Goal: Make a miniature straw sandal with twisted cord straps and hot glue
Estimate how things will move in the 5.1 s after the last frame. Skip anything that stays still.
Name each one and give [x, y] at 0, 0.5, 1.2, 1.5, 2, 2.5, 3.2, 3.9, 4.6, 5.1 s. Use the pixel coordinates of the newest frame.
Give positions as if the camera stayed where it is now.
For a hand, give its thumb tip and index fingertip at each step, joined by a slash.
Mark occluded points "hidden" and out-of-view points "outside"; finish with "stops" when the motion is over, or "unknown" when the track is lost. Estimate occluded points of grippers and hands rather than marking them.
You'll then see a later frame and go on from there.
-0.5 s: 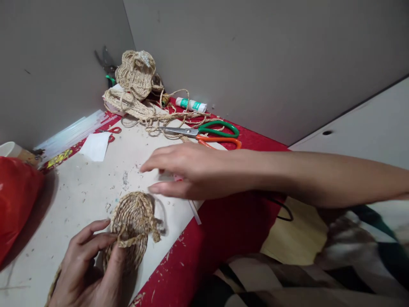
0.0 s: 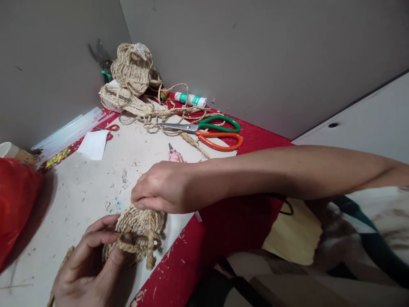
miniature woven straw sandal: [137, 234] [138, 239] [139, 242] [137, 244] [135, 243] [128, 248] [136, 257] [137, 267] [137, 259] [143, 259]
right hand: [138, 206]/[141, 210] [144, 217]/[146, 219] [141, 215]/[147, 218] [142, 211]/[145, 218] [140, 209]/[139, 212] [126, 237]/[138, 217] [130, 237]/[142, 224] [137, 251]/[143, 237] [128, 223]/[134, 224] [128, 237]/[146, 226]

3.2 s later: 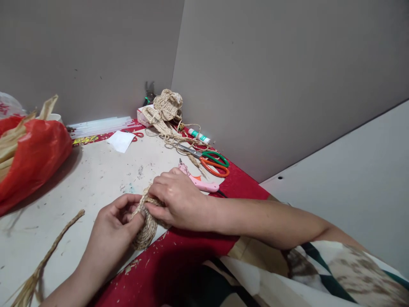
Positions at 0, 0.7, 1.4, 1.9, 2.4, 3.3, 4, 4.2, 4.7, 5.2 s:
miniature woven straw sandal: [146, 222] [146, 228] [151, 219] [151, 224] [148, 212] [139, 196] [145, 200] [145, 199] [136, 199] [144, 203]
left hand: [151, 208]/[145, 202] [149, 209]/[147, 210] [151, 209]/[143, 207] [150, 212]/[145, 204] [145, 203]/[137, 198] [134, 193]/[123, 186] [137, 200]/[128, 194] [139, 199]/[131, 193] [128, 190]/[121, 186] [134, 194]/[121, 185]
right hand: [145, 206]/[153, 202] [149, 216]/[153, 211] [156, 188]/[158, 192] [148, 202]/[158, 203] [155, 191]/[159, 187] [141, 229]/[133, 196] [134, 233]/[136, 199] [133, 233]/[136, 194] [132, 241]/[131, 193] [156, 184]/[155, 182]

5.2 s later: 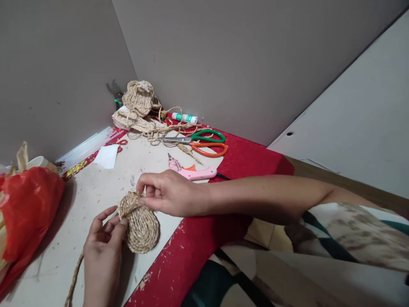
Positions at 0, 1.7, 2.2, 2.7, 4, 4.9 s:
miniature woven straw sandal: [139, 223] [140, 222] [143, 219] [140, 221] [147, 235] [136, 227]
scissors with green and orange handles: [193, 141] [192, 141] [218, 142] [190, 152] [126, 193] [158, 173]
left hand: [126, 216]/[116, 209] [140, 221]/[136, 223] [142, 217]/[140, 222] [118, 217]/[112, 221] [144, 210]/[142, 199] [132, 203]/[128, 200]
right hand: [141, 203]/[140, 200] [212, 148]/[206, 145] [237, 147]/[241, 144] [203, 173]/[203, 168] [141, 205]/[144, 193] [159, 201]/[174, 183]

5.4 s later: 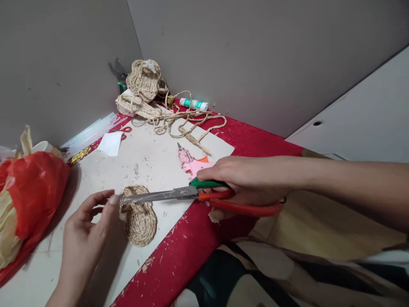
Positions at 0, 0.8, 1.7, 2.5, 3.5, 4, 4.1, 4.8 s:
miniature woven straw sandal: [139, 217] [142, 216] [144, 214] [141, 214] [139, 229] [142, 234] [140, 234] [127, 221]
scissors with green and orange handles: [197, 192] [197, 187] [236, 122] [221, 130] stops
left hand: [119, 199]/[114, 194] [134, 209]/[132, 198] [131, 209]/[135, 192] [127, 212]/[131, 196] unknown
right hand: [207, 217]/[219, 197] [205, 207]/[215, 194] [227, 135]/[246, 130] [153, 183]/[151, 180] [138, 196]/[113, 195] [140, 204]/[115, 199] [139, 206]/[115, 206] [135, 243]/[140, 237]

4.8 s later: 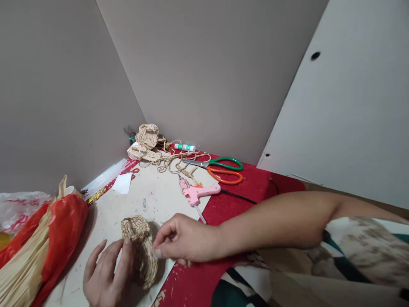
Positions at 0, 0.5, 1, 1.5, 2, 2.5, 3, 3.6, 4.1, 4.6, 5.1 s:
miniature woven straw sandal: [141, 249] [136, 243] [136, 231] [137, 235] [137, 233] [136, 236] [135, 234] [133, 234] [138, 239] [138, 242] [140, 242]
left hand: [125, 250]/[133, 245] [128, 249]/[133, 241] [134, 247]/[135, 236] [134, 241]/[116, 225] [136, 242]/[119, 226] [134, 242]/[119, 232] [135, 242]/[122, 231] [131, 248]/[121, 235] [125, 232]/[124, 224] [120, 233]/[121, 223] [120, 231]/[119, 226]
right hand: [150, 258]/[153, 257] [130, 246]/[139, 253] [133, 235]/[140, 246] [137, 233]/[140, 237] [132, 233]/[141, 238] [136, 237]/[142, 240] [135, 236]/[143, 235] [134, 231]/[143, 238] [134, 242]/[148, 229] [134, 243]/[149, 229] [133, 238]/[150, 225]

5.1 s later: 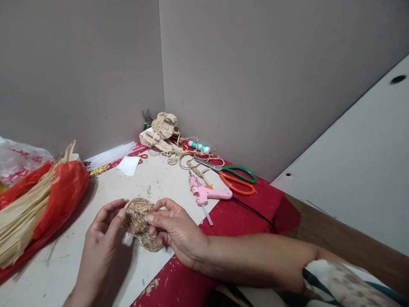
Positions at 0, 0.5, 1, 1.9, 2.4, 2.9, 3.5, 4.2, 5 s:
miniature woven straw sandal: [142, 223] [147, 224] [147, 228] [155, 237] stops
scissors with green and orange handles: [222, 171] [222, 171] [222, 171] [222, 171] [222, 171] [222, 171] [222, 169] [234, 172] [168, 194]
left hand: [127, 207]/[123, 203] [143, 225]/[140, 216] [140, 223]/[137, 213] [128, 224]/[139, 214] [135, 222]/[140, 214] [138, 223]/[141, 216] [134, 212]/[133, 216] [133, 211]/[131, 211] [136, 213]/[138, 213]
right hand: [144, 217]/[156, 209] [144, 215]/[152, 212] [142, 221]/[148, 213] [144, 218]/[148, 215] [134, 226]/[144, 216] [140, 206]/[148, 203] [237, 182]/[230, 174] [234, 186]/[234, 182] [173, 207]/[177, 190]

